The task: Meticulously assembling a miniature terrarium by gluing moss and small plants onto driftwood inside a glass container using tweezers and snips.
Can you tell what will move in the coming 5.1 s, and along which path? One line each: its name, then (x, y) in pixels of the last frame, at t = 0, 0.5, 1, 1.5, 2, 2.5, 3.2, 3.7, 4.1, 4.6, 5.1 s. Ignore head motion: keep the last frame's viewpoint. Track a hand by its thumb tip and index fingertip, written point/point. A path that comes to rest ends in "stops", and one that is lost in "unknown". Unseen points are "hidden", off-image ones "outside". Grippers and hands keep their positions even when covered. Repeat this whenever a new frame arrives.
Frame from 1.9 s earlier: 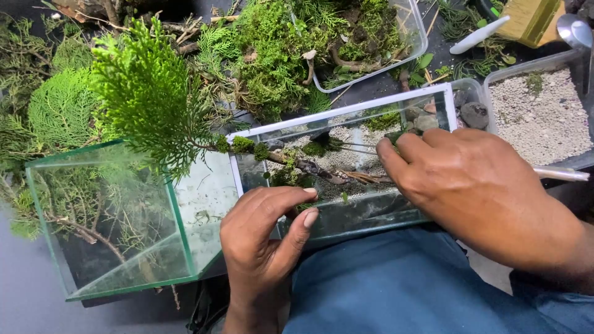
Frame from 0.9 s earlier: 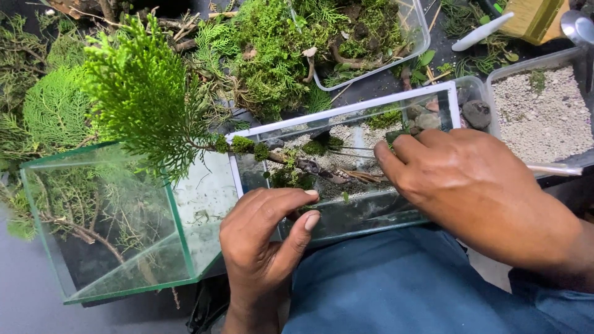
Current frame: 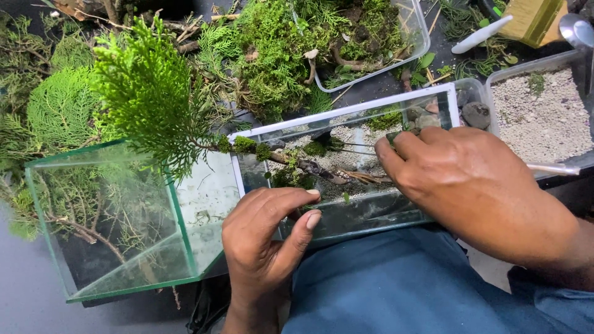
long metal tweezers: (455, 159) (461, 162) (463, 164) (444, 161) (539, 53) (522, 57) (508, 65) (509, 66) (513, 66) (509, 74) (433, 162)
left hand: (316, 211)/(312, 198) (316, 211)/(312, 198) (316, 212)/(312, 199) (316, 211)/(312, 198) (322, 206)/(319, 196) (348, 179)/(346, 164) (313, 173)/(334, 164) (315, 175)/(335, 166) (332, 179)/(334, 147) (314, 224)/(317, 206) (306, 202)/(306, 197)
right hand: (425, 159)/(390, 140) (434, 164)/(401, 146) (435, 159)/(408, 152) (486, 165)/(424, 140) (580, 93)/(574, 62) (539, 77)/(534, 53) (524, 77)/(522, 54) (527, 81)/(524, 58) (533, 82)/(531, 58) (530, 93)/(526, 65) (460, 166)/(423, 144)

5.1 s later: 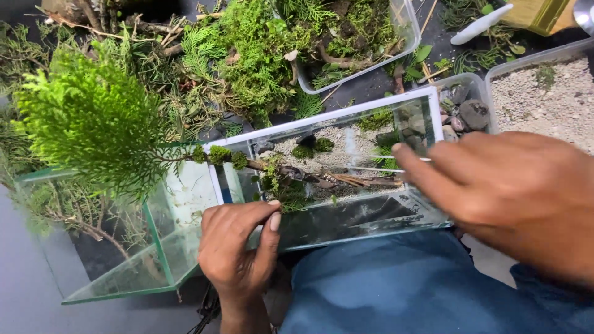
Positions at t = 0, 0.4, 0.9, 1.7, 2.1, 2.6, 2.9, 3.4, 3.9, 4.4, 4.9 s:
long metal tweezers: (418, 166) (431, 157) (416, 146) (442, 155) (509, 61) outside (574, 65) (580, 90) (552, 91) stops
wide wooden paintbrush: (543, 16) (543, 16) (543, 16) (543, 16) (543, 16) (543, 16) (543, 16) (543, 16) (529, 8) outside outside
right hand: (440, 174)/(402, 150) (394, 150)/(393, 171) (368, 144)/(375, 159) (407, 146)/(397, 161) (570, 111)/(554, 69) outside (543, 91)/(551, 59) (543, 107)/(531, 67) (530, 33)/outside outside outside

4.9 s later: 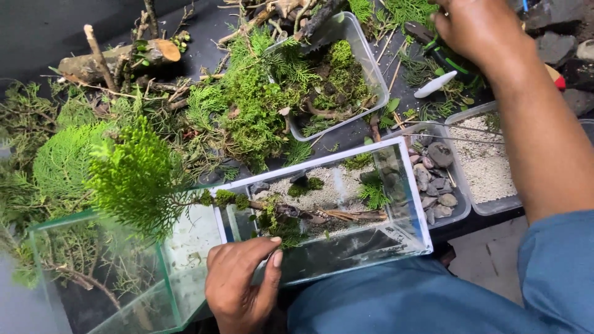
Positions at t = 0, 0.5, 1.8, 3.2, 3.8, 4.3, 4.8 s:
small white glue bottle: (432, 86) (432, 86) (432, 86) (393, 115) (417, 89) (429, 96) (345, 241)
white pointed glue cap: (450, 76) (450, 76) (450, 76) hidden hidden (461, 68) (399, 227)
bright green flat cypress frond: (410, 11) (397, 11) (383, 15) stops
left hand: (278, 253)/(277, 243) (278, 254)/(276, 245) (277, 253)/(276, 244) (277, 256)/(278, 247) (276, 253)/(277, 245) (282, 251)/(280, 242) (339, 262)/(322, 217)
right hand: (439, 22)/(446, 15) (429, 4)/(435, 2) (439, 72)/(425, 36) (408, 117)/(393, 102) (429, 100)/(405, 58) (434, 94)/(437, 67) (373, 257)/(352, 222)

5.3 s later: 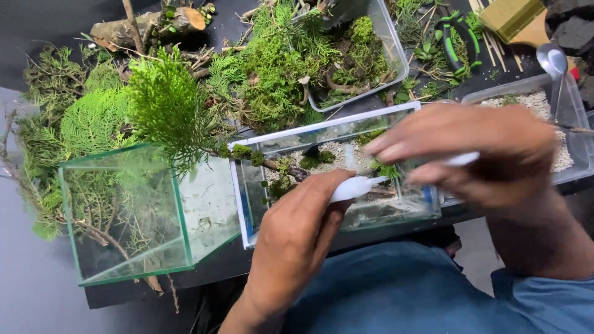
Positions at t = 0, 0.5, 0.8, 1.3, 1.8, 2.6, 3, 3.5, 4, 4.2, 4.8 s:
small white glue bottle: (351, 188) (273, 222) (269, 213) (274, 206) stops
white pointed glue cap: (462, 159) (470, 60) (437, 65) stops
dark green conifer sprig: (308, 37) (308, 37) (308, 37) (308, 37) (308, 37) (308, 37) (308, 37) (308, 37) (310, 37) (312, 36) outside
left hand: (339, 207)/(349, 175) (282, 221)/(284, 199) (284, 211)/(278, 193) (276, 209)/(276, 185) stops
right hand: (416, 171)/(397, 151) (469, 69)/(468, 44) (439, 53)/(433, 36) (388, 37)/(388, 36) (389, 41)/(380, 34) (364, 25)/(365, 26) (334, 65)/(305, 48) (333, 65)/(295, 60) (305, 34)/(306, 25) (304, 36)/(313, 34) outside

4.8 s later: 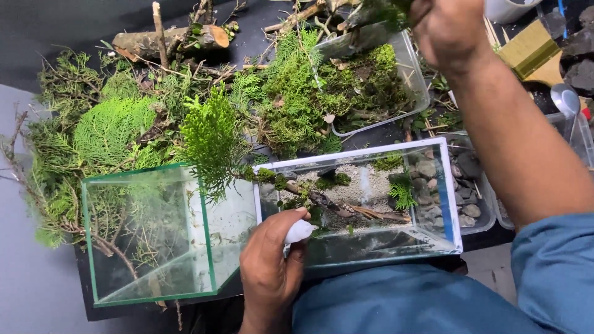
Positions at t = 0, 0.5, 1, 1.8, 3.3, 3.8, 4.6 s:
small white glue bottle: (299, 232) (299, 231) (298, 231) (292, 233) (399, 114) (395, 83) (358, 67)
dark green conifer sprig: (385, 11) (445, 51) (436, 70) (434, 62) (461, 59) (451, 61) (423, 54)
left hand: (301, 239)/(300, 211) (303, 236)/(302, 212) (304, 236)/(302, 214) (305, 232)/(300, 217) (429, 111)/(436, 84) (430, 88)/(419, 75) (411, 64)/(395, 46)
right hand: outside (451, 19)/outside (437, 71)/(446, 31) (439, 75)/(447, 25) (463, 77)/(480, 61) (453, 78)/(459, 58) (404, 101)/(402, 82)

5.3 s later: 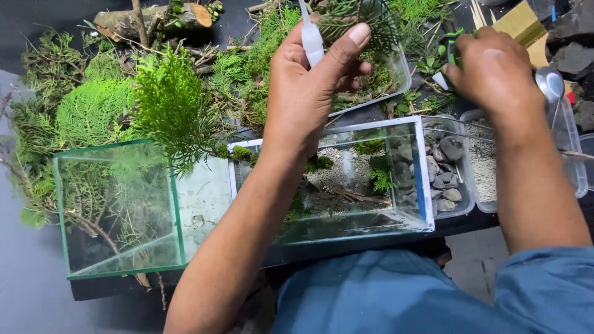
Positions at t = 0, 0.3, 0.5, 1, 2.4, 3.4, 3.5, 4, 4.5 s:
small white glue bottle: (313, 44) (309, 44) (307, 45) (304, 45) (298, 47) (302, 50) (302, 51) (303, 49) (308, 50)
green and black snips: (452, 43) (451, 43) (456, 44) (484, 31) (405, 52) (401, 53) (399, 55) (401, 59) (414, 52)
dark green conifer sprig: (362, 20) (355, 17) (354, 13) (353, 12) (341, 2) (350, 3) (349, 4) (353, 4) (357, 4)
left hand: (361, 36)/(340, 14) (353, 35)/(338, 24) (349, 33)/(335, 43) (341, 31)/(334, 38) (331, 29)/(323, 34) (335, 36)/(328, 43) (337, 35)/(330, 42) (336, 34)/(325, 52) (340, 35)/(329, 51)
right hand: (446, 73)/(463, 54) (445, 76)/(465, 57) (446, 67)/(468, 48) (485, 39)/(505, 49) (410, 90)/(391, 70) (410, 87)/(396, 76) (409, 90)/(396, 76) (396, 86)/(402, 84) (393, 66)/(392, 69)

